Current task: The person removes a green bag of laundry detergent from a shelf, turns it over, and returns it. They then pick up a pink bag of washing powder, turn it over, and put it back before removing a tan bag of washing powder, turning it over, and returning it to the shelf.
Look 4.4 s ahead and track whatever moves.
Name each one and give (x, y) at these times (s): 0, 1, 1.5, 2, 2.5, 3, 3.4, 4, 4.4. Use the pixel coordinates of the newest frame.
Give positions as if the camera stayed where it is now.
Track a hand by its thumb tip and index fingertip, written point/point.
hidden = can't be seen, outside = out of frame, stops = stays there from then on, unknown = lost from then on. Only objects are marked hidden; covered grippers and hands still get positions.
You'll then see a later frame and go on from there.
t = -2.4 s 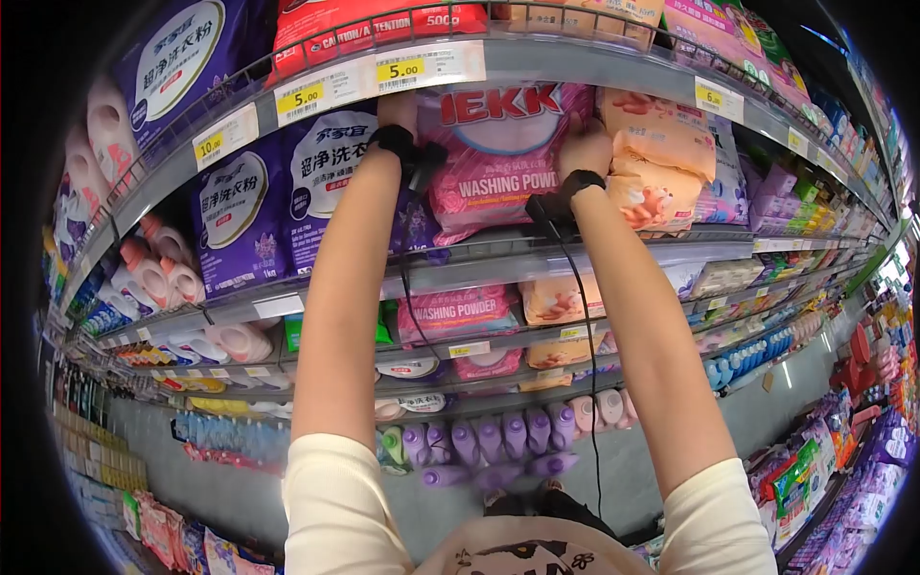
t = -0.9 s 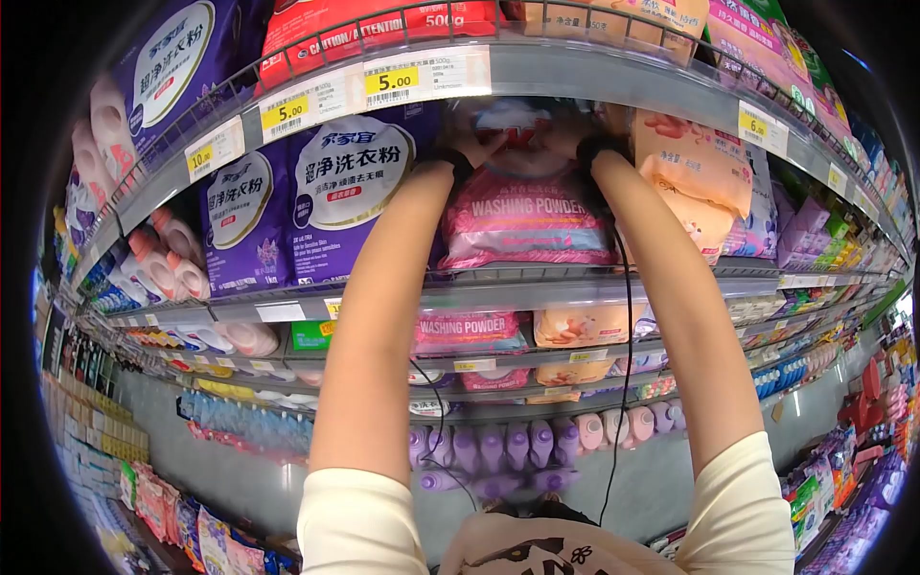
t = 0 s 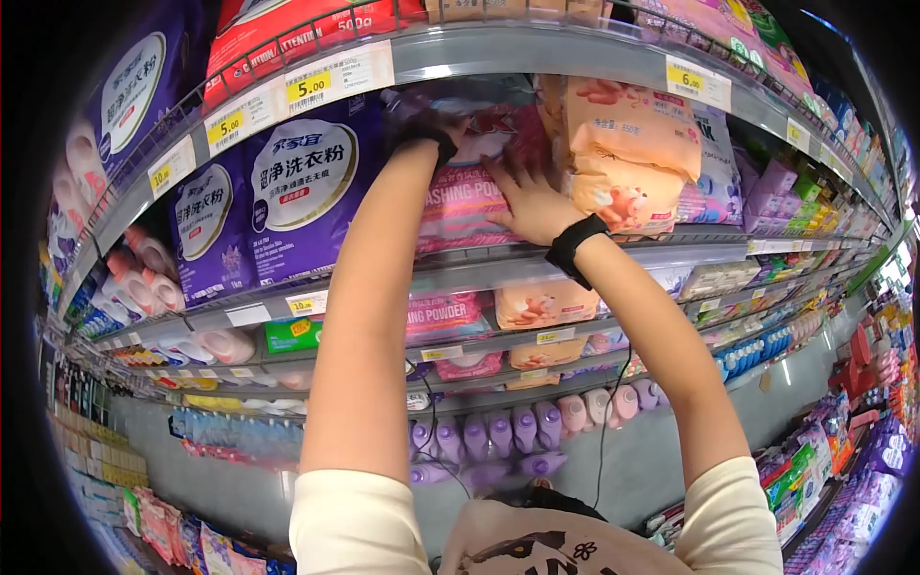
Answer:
pink washing powder bag: (474, 172) (460, 175) (460, 175) (465, 173) (460, 178) (469, 180) (483, 176) (527, 177) (527, 177)
left hand: (466, 121)/(448, 107) (453, 238)/(405, 181) (458, 236)/(400, 177) (458, 238)/(396, 176) (458, 165)/(436, 133) (468, 171)/(467, 128) (482, 181)/(457, 135) (483, 198)/(494, 153) (596, 193)/(557, 165)
right hand: (491, 212)/(494, 159) (486, 216)/(526, 176) (478, 233)/(527, 190) (483, 222)/(488, 202) (463, 162)/(469, 130) (469, 177)/(477, 135) (518, 379)/(508, 340) (595, 484)/(592, 461) (768, 390)/(759, 381)

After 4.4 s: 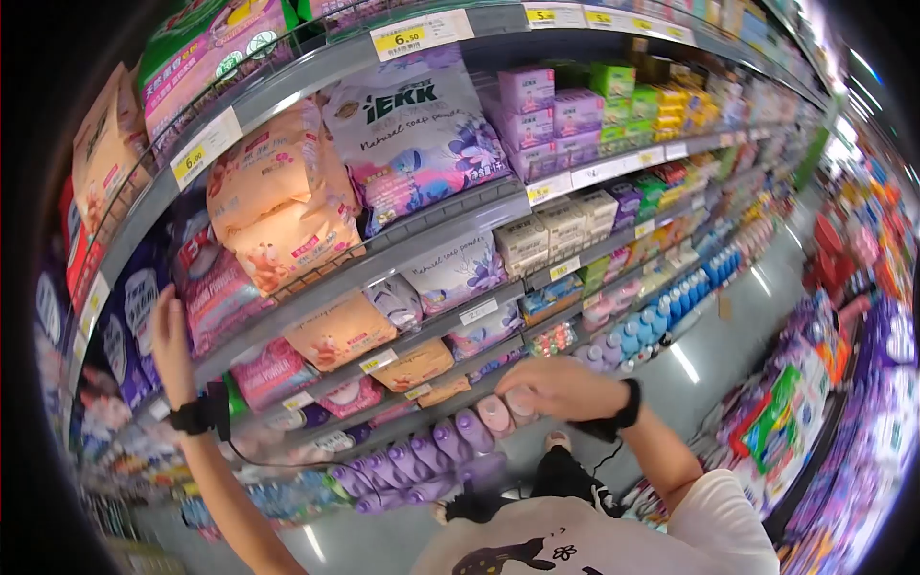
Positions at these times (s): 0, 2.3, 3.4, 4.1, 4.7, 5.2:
right hand: (523, 402)/(505, 391) outside (168, 316)/(136, 361) (109, 150)/(138, 133) (95, 136)/(134, 123) (111, 111)/(122, 126)

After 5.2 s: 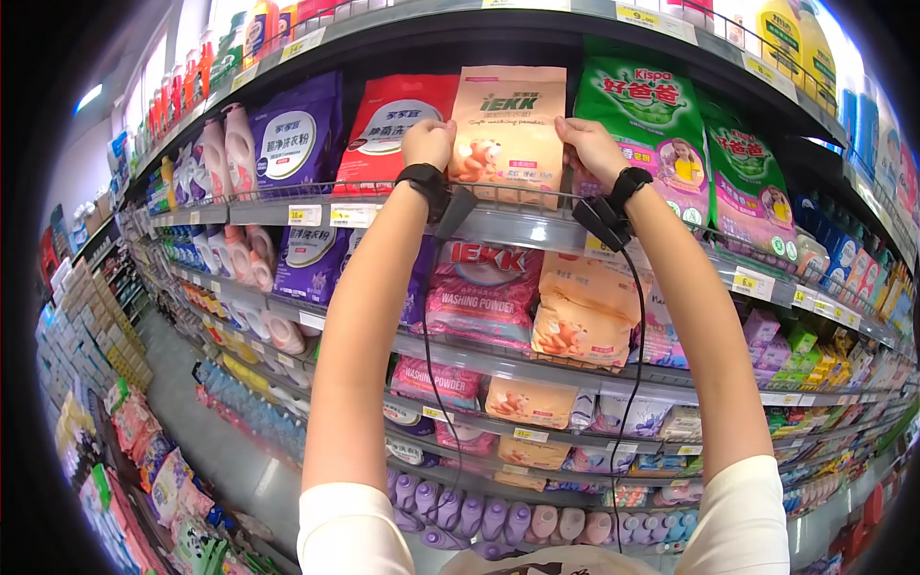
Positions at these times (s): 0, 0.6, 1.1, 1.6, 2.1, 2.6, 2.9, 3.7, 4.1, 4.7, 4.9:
tan washing powder bag: (507, 132) (508, 132) (506, 130) (507, 126) (506, 129) (514, 136) (508, 153) stops
tan washing powder bag: (592, 283) (592, 283) (592, 283) (592, 283) (592, 283) (592, 283) (592, 283) (599, 280) (594, 280) (605, 402) (593, 453)
left hand: (452, 119)/(447, 130) (458, 114)/(451, 113) (452, 99)/(465, 108) (454, 75)/(472, 81) (458, 81)/(427, 85) (485, 121)/(444, 101) (573, 154)/(530, 149) (565, 283)/(547, 288) (563, 279)/(557, 273) (574, 460)/(571, 440) (571, 498)/(559, 475)
right hand: (560, 120)/(558, 144) (549, 113)/(563, 123) (553, 108)/(552, 115) (561, 93)/(560, 90) (570, 101)/(581, 74) (591, 146)/(589, 108) (655, 188)/(652, 174) (643, 304)/(647, 282) (636, 294)/(656, 271) (653, 473)/(671, 427) (643, 507)/(656, 465)

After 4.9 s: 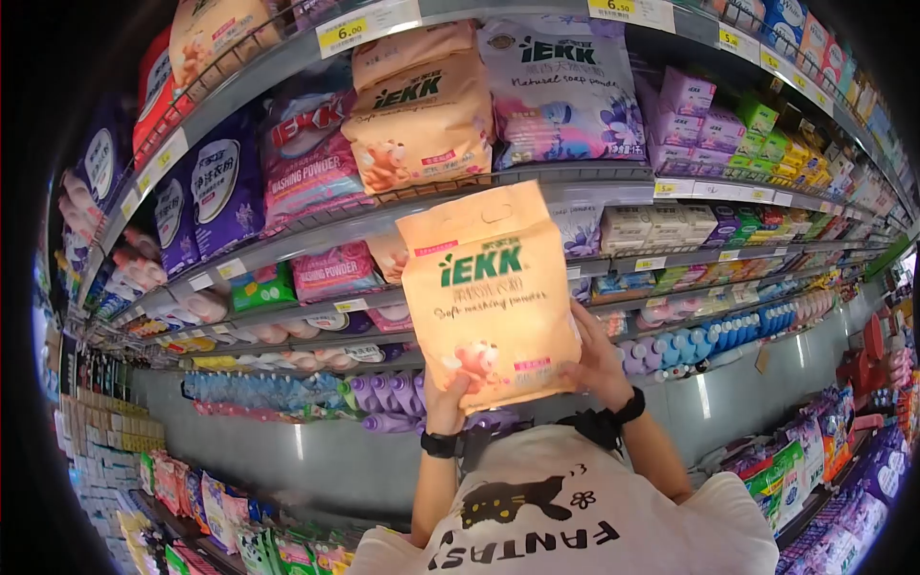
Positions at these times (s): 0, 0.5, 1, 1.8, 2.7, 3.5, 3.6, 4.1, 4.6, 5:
tan washing powder bag: (489, 299) (526, 329) (522, 346) (537, 401) (541, 332) (544, 333) (554, 349) (566, 363) (536, 376) (521, 384)
left hand: (465, 370)/(449, 341) (496, 408)/(468, 370) (488, 405)/(462, 370) (493, 411)/(496, 403) (465, 338)/(469, 329) (534, 310)/(510, 261) (562, 323)/(572, 268) (548, 326)/(555, 324) (533, 350)/(546, 346) (502, 364)/(514, 360)
right hand: (563, 368)/(574, 299) (597, 327)/(590, 322) (590, 349)/(590, 348) (572, 383)/(563, 373) (607, 296)/(594, 293) (569, 298)/(561, 301) (562, 311)/(559, 312) (609, 342)/(612, 315) (570, 370)/(555, 335) (555, 375)/(541, 357)

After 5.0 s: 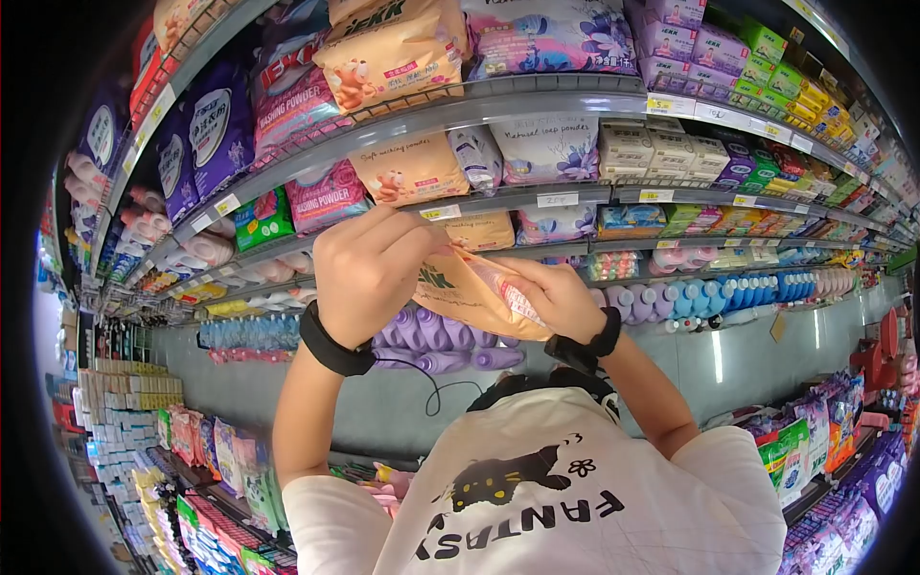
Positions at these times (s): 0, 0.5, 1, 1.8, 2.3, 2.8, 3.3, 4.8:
tan washing powder bag: (474, 290) (483, 304) (455, 312) (445, 307) (442, 310) (444, 306) (447, 300) (476, 334)
left hand: (423, 247)/(432, 240) (418, 275)/(432, 272) (400, 279)/(408, 277) (376, 279)/(390, 272) (372, 286)/(374, 278) (378, 277)/(378, 273) (375, 290)/(384, 279) (401, 318)/(413, 310)
right hand: (512, 282)/(498, 261) (541, 330)/(533, 259) (497, 331)/(503, 269) (493, 338)/(501, 303) (501, 340)/(495, 316) (503, 331)/(502, 315) (524, 314)/(519, 280) (545, 318)/(524, 297)

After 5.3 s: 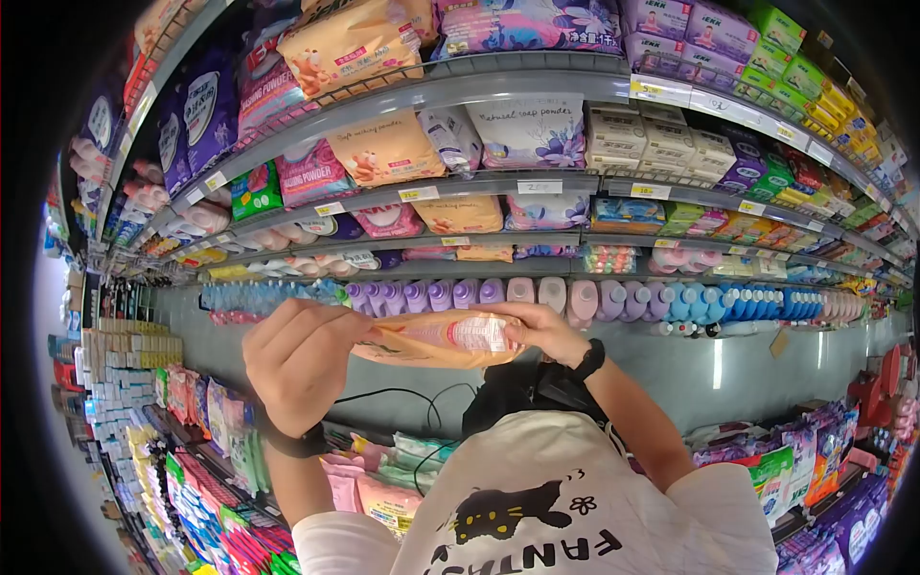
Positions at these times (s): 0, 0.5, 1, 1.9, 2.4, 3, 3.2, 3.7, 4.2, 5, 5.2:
tan washing powder bag: (436, 338) (458, 329) (407, 291) (333, 268) (317, 236) (327, 241) (311, 230) (319, 233) (319, 251) (303, 260) (307, 261)
left hand: (352, 332)/(357, 322) (369, 305)/(384, 297) (321, 271)/(324, 263) (234, 241)/(209, 207) (285, 236)/(269, 202) (328, 239)/(327, 225) (336, 262)/(315, 218) (327, 248)/(340, 228) (319, 258)/(332, 243) (313, 267)/(294, 256) (315, 261)/(309, 252)
right hand: (502, 330)/(481, 308) (520, 318)/(510, 309) (471, 331)/(479, 273) (350, 255)/(351, 245) (352, 210)/(362, 191) (321, 197)/(311, 192) (292, 167)/(276, 168) (289, 166)/(281, 163) (297, 177)/(291, 170) (295, 198)/(293, 186) (291, 205)/(289, 195)

